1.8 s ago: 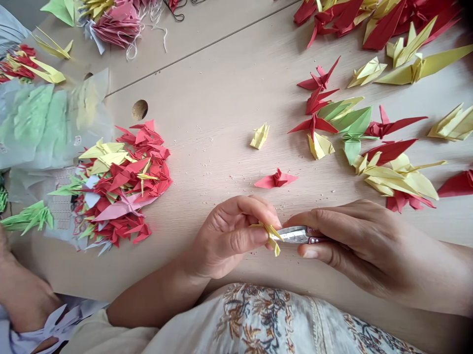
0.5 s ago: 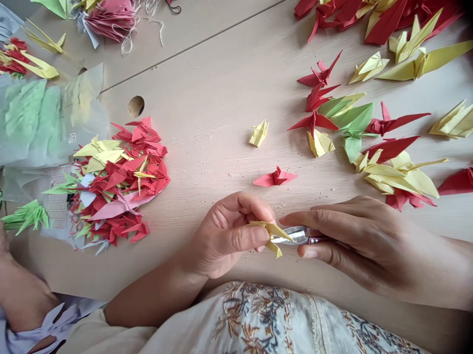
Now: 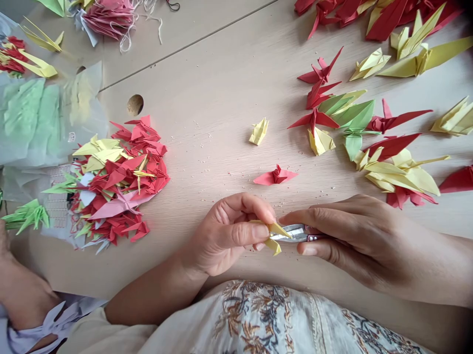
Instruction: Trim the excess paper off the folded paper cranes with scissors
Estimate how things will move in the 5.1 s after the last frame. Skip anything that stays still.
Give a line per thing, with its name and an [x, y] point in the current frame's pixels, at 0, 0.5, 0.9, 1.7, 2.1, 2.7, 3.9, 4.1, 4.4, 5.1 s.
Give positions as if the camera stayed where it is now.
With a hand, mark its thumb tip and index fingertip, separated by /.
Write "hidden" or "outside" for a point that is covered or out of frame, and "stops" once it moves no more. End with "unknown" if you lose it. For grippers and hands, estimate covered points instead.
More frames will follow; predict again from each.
small metal thread scissors: [297, 233] [297, 229] [299, 223] [297, 223] [296, 222] [295, 223] [298, 228] stops
small yellow paper crane: [273, 234] [273, 229] [270, 221] [270, 218] [271, 215] [271, 216] [270, 225] stops
left hand: [275, 231]/[270, 223] [273, 228]/[263, 219] [272, 223]/[262, 207] [274, 229]/[258, 222] [277, 231]/[263, 223] [278, 227]/[270, 220] [269, 225]/[267, 232] stops
right hand: [298, 250]/[297, 246] [299, 240]/[286, 232] [301, 234]/[297, 234] [299, 239]/[290, 231] [299, 236]/[294, 231] [298, 235]/[288, 225] [303, 243]/[296, 237] [301, 239]/[301, 245] [305, 242]/[303, 247] [301, 238]/[302, 249]

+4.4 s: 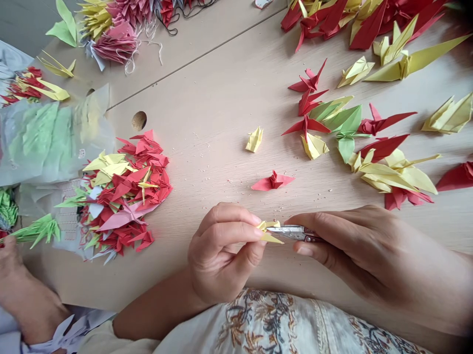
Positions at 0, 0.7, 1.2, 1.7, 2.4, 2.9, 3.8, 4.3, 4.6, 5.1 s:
small metal thread scissors: [296, 232] [295, 235] [295, 233] [295, 232] [300, 212] [297, 228] stops
small yellow paper crane: [267, 231] [267, 232] [267, 231] [267, 231] [266, 221] [267, 229] [266, 228] [267, 227] [269, 231] [268, 231]
left hand: [265, 234]/[264, 239] [266, 240]/[265, 241] [265, 240]/[265, 241] [264, 237]/[265, 240] [260, 223]/[260, 218] [263, 228]/[265, 225] [267, 226]/[267, 221] [266, 217]/[270, 217] [268, 220]/[269, 220] [267, 217]/[265, 220]
right hand: [301, 247]/[303, 251] [298, 242]/[303, 254] [297, 246]/[302, 249] [298, 245]/[303, 250] [299, 229]/[295, 226] [297, 243]/[290, 232] [299, 241]/[303, 242] [294, 242]/[310, 251] [295, 243]/[312, 253] [296, 243]/[315, 255]

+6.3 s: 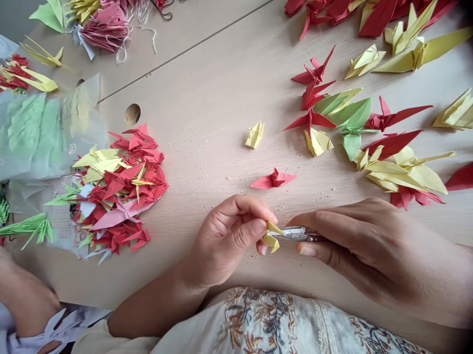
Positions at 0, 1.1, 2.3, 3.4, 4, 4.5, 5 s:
small metal thread scissors: hidden [298, 230] [298, 230] [299, 198] [284, 205] [278, 196] [301, 220]
small yellow paper crane: [271, 235] [268, 231] [269, 230] [287, 230] [144, 205] [141, 196] [141, 196]
bunch of red, yellow and green paper cranes: [321, 102] [321, 102] [321, 102] [321, 102] [321, 102] [321, 102] [388, 89]
left hand: [272, 220]/[272, 223] [273, 235]/[251, 225] [274, 232]/[253, 222] [296, 233]/[283, 227] [144, 210]/[156, 203] [224, 184]/[216, 155] [344, 144]/[365, 73]

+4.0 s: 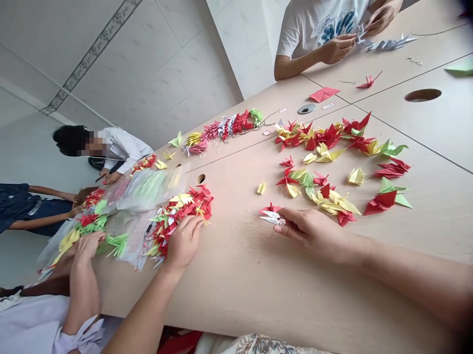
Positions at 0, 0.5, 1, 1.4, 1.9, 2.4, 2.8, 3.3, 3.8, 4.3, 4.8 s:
small metal thread scissors: [275, 218] [274, 216] [277, 217] [278, 215] [287, 197] [293, 187] [288, 191] [287, 214] [284, 221] [288, 222] [291, 222]
small yellow paper crane: [261, 188] [261, 188] [261, 188] [261, 188] [261, 188] [261, 188] [263, 200] [274, 228] [273, 231] [278, 235] [285, 237]
bunch of red, yellow and green paper cranes: [292, 176] [292, 176] [305, 173] [284, 186] [258, 185] [272, 191] stops
left hand: [201, 222]/[207, 221] [245, 213]/[242, 197] [313, 193]/[312, 163] [296, 188]/[295, 182] [242, 160]/[263, 171] [257, 189]/[259, 184] [263, 202]/[268, 199] [280, 235]/[281, 223] [280, 241]/[277, 228] [274, 239]/[270, 234] [279, 241]/[284, 238]
right hand: [275, 226]/[286, 232] [271, 229]/[273, 224] [273, 226]/[277, 227] [275, 222]/[288, 226] [278, 203]/[294, 213] [285, 192]/[290, 205] [280, 194]/[292, 208] [269, 222]/[291, 238] [268, 234]/[294, 240] [271, 229]/[290, 242] [282, 233]/[297, 237]

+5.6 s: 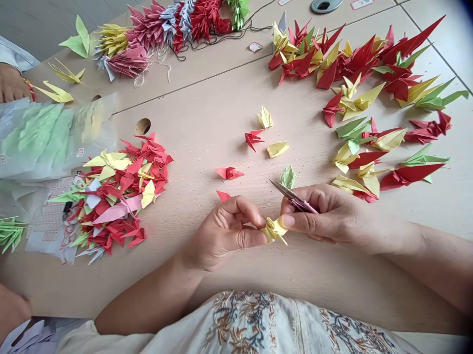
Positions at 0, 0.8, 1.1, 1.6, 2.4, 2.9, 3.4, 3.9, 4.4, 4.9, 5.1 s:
small metal thread scissors: [294, 199] [296, 206] [289, 212] [286, 217] [282, 221] stops
small yellow paper crane: [275, 230] [273, 234] [271, 239] [270, 238] [253, 223] [254, 225] [254, 221] stops
left hand: [274, 240]/[253, 229] [274, 241]/[268, 224] [279, 246]/[278, 229] [277, 250]/[276, 229] [263, 239]/[250, 216] [259, 237]/[248, 223] [254, 227]/[253, 213] stops
right hand: [274, 231]/[298, 232] [273, 229]/[292, 243] [269, 238]/[294, 237] [263, 234]/[297, 237] [272, 235]/[286, 243] [275, 236]/[287, 241] [275, 236]/[288, 240] [277, 235]/[275, 230] [276, 228]/[276, 225] [277, 230]/[277, 231] [278, 230]/[278, 230]

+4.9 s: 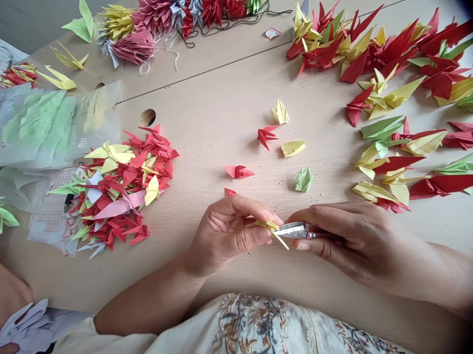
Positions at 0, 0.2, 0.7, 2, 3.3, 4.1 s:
left hand: [273, 237]/[271, 223] [272, 236]/[271, 221] [272, 235]/[270, 221] [274, 237]/[271, 223] [276, 236]/[258, 225] [273, 234]/[257, 223]
right hand: [294, 240]/[292, 238] [296, 240]/[292, 238] [297, 234]/[296, 236] [297, 237]/[288, 228] [299, 234]/[297, 236] [300, 236]/[301, 238]

